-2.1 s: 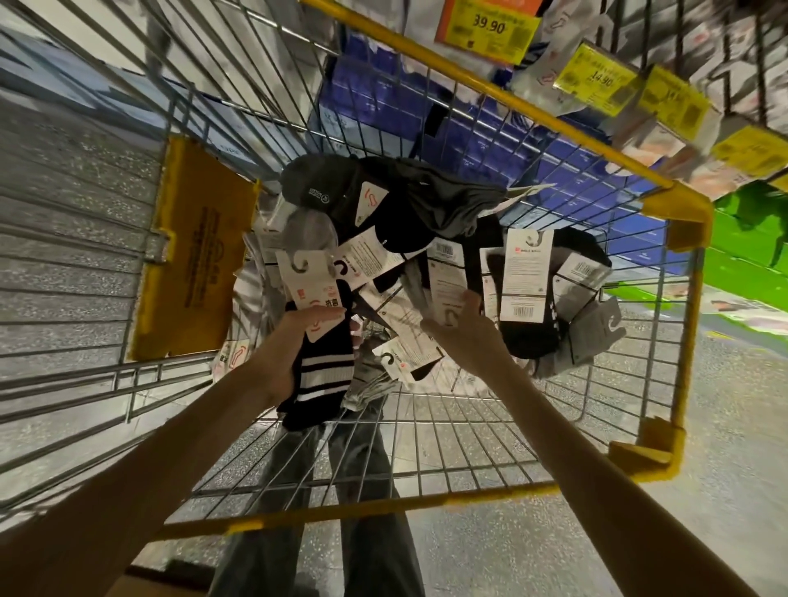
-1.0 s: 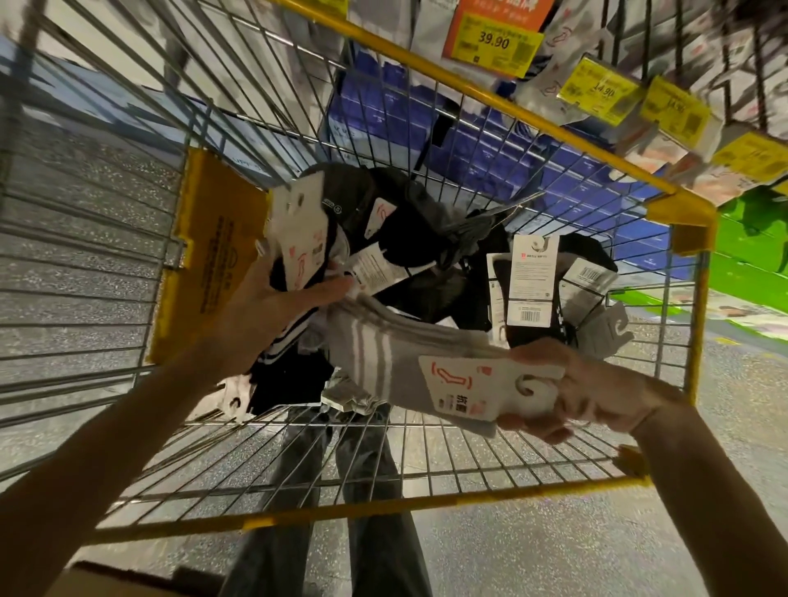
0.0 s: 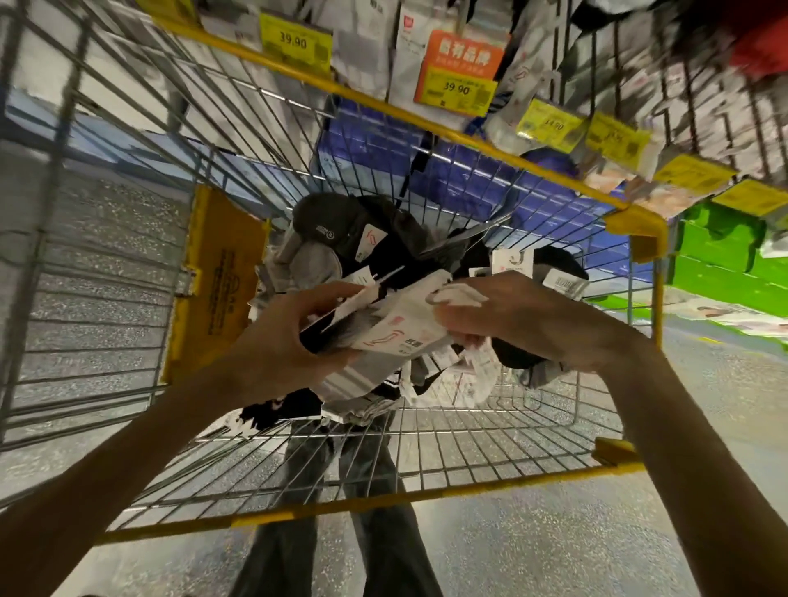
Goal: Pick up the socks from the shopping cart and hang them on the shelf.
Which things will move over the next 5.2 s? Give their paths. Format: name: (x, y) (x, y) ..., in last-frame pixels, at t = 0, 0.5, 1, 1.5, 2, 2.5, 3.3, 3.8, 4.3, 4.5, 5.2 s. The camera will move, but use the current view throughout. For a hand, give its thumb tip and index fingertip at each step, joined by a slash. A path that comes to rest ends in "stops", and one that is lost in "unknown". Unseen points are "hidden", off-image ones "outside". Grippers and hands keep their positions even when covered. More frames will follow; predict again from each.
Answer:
black socks with white stripes: (330, 325) (225, 13) hidden hidden hidden outside outside outside outside outside outside
grey socks with white stripes: (382, 345) hidden hidden hidden hidden hidden hidden hidden hidden outside hidden
grey socks with white stripes: (372, 332) hidden hidden hidden hidden hidden outside outside outside outside outside
right hand: (444, 308)/(430, 315) outside unknown

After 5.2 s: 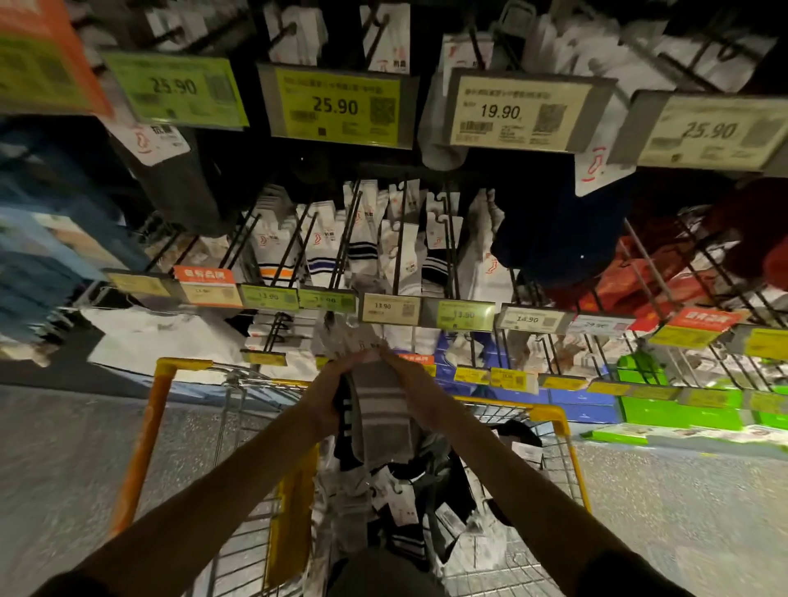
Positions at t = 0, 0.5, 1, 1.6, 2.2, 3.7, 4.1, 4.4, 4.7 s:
black socks with white stripes: (343, 416) (341, 434) (339, 421) (340, 410) (345, 394) (438, 380) (442, 366) (441, 347) (437, 322)
grey socks with white stripes: (379, 400) (402, 412) (399, 373) (396, 368) (394, 343) (388, 287) stops
left hand: (373, 356)/(384, 366) (358, 388)/(365, 399) (353, 380)/(360, 386) (349, 368)/(355, 373) (358, 359)/(365, 362) (435, 349)/(431, 335) (432, 338)/(430, 327) (431, 326)/(426, 317) (429, 350)/(416, 333)
right hand: (378, 350)/(365, 366) (402, 391)/(397, 382) (396, 354)/(399, 344) (394, 339)/(399, 334) (409, 320)/(400, 327) (453, 333)/(450, 326) (460, 329)/(452, 321) (453, 312)/(452, 318) (443, 331)/(445, 331)

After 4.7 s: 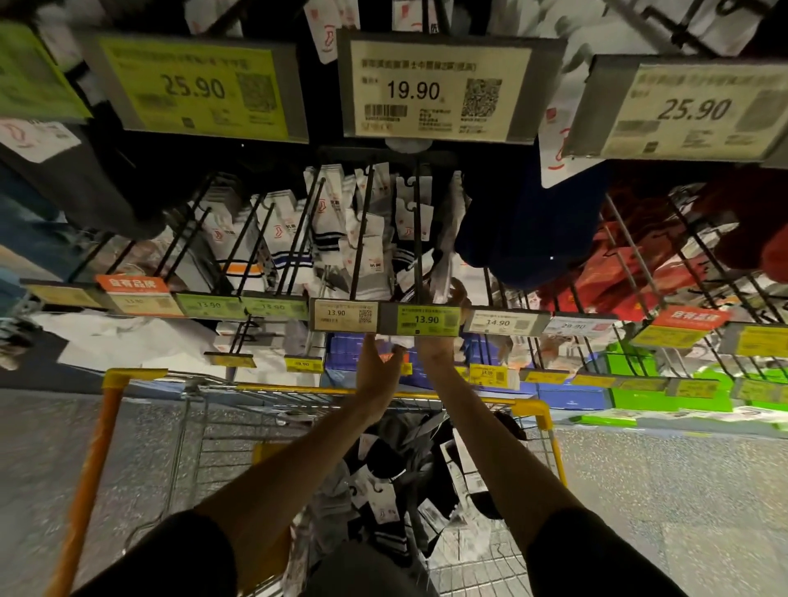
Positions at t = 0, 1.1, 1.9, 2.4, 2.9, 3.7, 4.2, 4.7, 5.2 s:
black socks with white stripes: (388, 526) (388, 526) (388, 526) (380, 528) (344, 554) (342, 547) hidden hidden hidden
dark grey ankle socks: hidden hidden hidden hidden hidden (400, 529) (333, 561) (357, 568) (354, 552)
left hand: (399, 351)/(386, 333) (344, 538)/(352, 540) (365, 560)/(373, 566) (363, 533)/(364, 539) (348, 535)/(349, 526) (347, 533)/(346, 524) unknown
right hand: (415, 330)/(416, 332) (415, 545)/(412, 539) (409, 564)/(415, 543) (388, 541)/(389, 544) (369, 559)/(370, 574) (395, 527)/(402, 521) (374, 549)/(362, 549) (394, 546)/(374, 545) (388, 482)/(405, 457)

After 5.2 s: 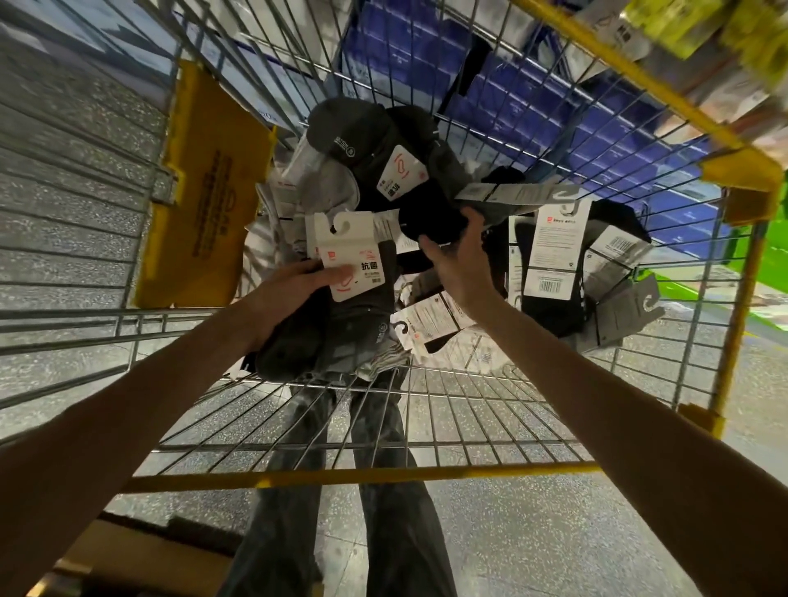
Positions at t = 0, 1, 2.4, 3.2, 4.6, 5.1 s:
dark grey ankle socks: (345, 308) (339, 279) hidden hidden hidden hidden
dark grey ankle socks: (490, 204) (442, 228) hidden hidden hidden hidden
left hand: (354, 273)/(357, 267) (349, 244)/(351, 235) unknown
right hand: (421, 234)/(456, 210) (413, 270)/(428, 269) unknown

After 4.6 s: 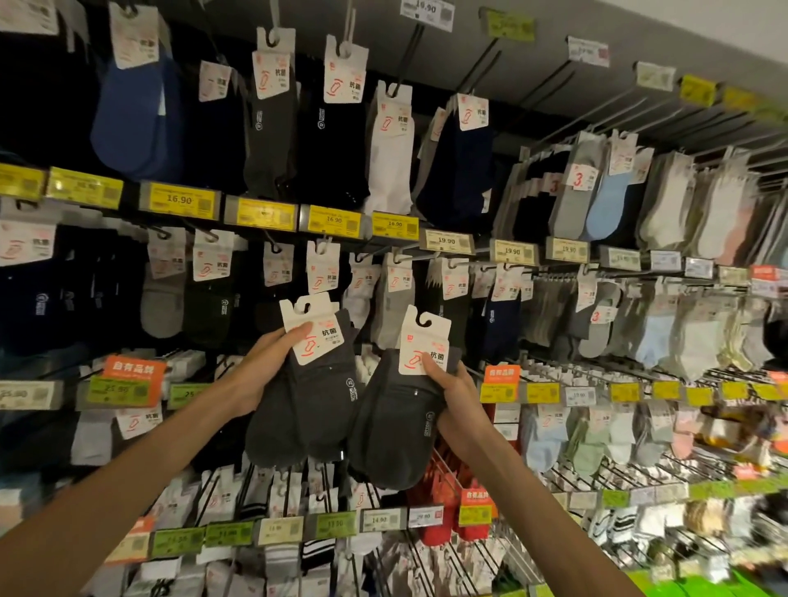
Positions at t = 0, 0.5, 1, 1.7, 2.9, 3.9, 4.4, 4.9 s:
dark grey ankle socks: (314, 394) (340, 427) (332, 446) (277, 442) (148, 385) (164, 352) (166, 359) (201, 351)
dark grey ankle socks: (400, 406) (400, 449) (397, 461) (352, 445) (244, 344) (249, 316) (238, 299) (232, 273)
left hand: (310, 329)/(319, 333) (345, 367)/(353, 370) (357, 394)/(354, 386) (295, 384)/(292, 377) (167, 327)/(169, 314) (179, 300)/(179, 289) (180, 307)/(181, 295) (202, 292)/(210, 286)
right hand: (418, 361)/(419, 352) (411, 398)/(405, 394) (397, 408)/(392, 401) (360, 390)/(348, 383) (239, 292)/(247, 284) (249, 264)/(263, 273) (241, 295)/(236, 310) (185, 319)/(226, 302)

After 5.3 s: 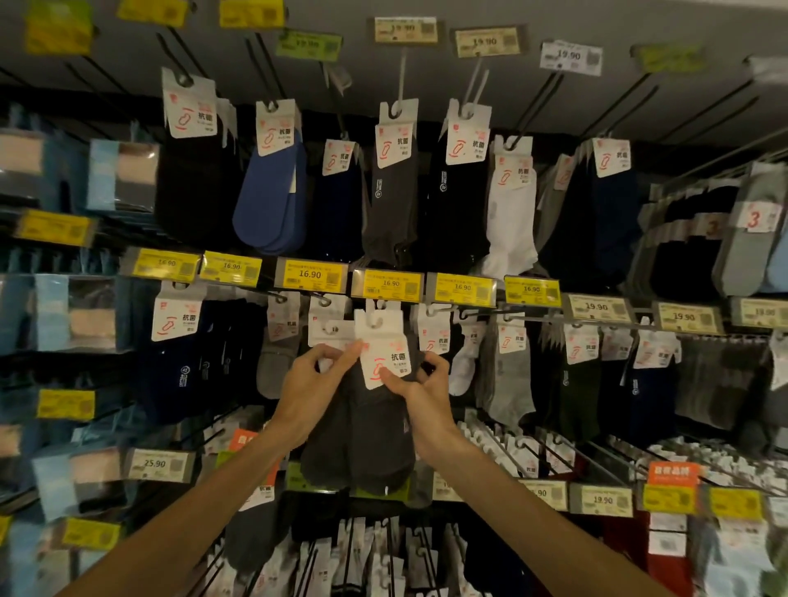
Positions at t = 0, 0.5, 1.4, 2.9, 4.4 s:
black socks with white stripes: hidden hidden (290, 394) (322, 363) (328, 356)
dark grey ankle socks: (376, 406) (383, 386) (372, 386) (378, 381) (374, 378)
left hand: (357, 345)/(351, 361) (348, 347)/(335, 359) (314, 374)/(310, 373) (358, 329)/(370, 339) (346, 338)/(360, 361)
right hand: (382, 375)/(413, 352) (384, 348)/(411, 323) (375, 341)/(399, 315) (388, 303)/(386, 300) (374, 334)/(388, 305)

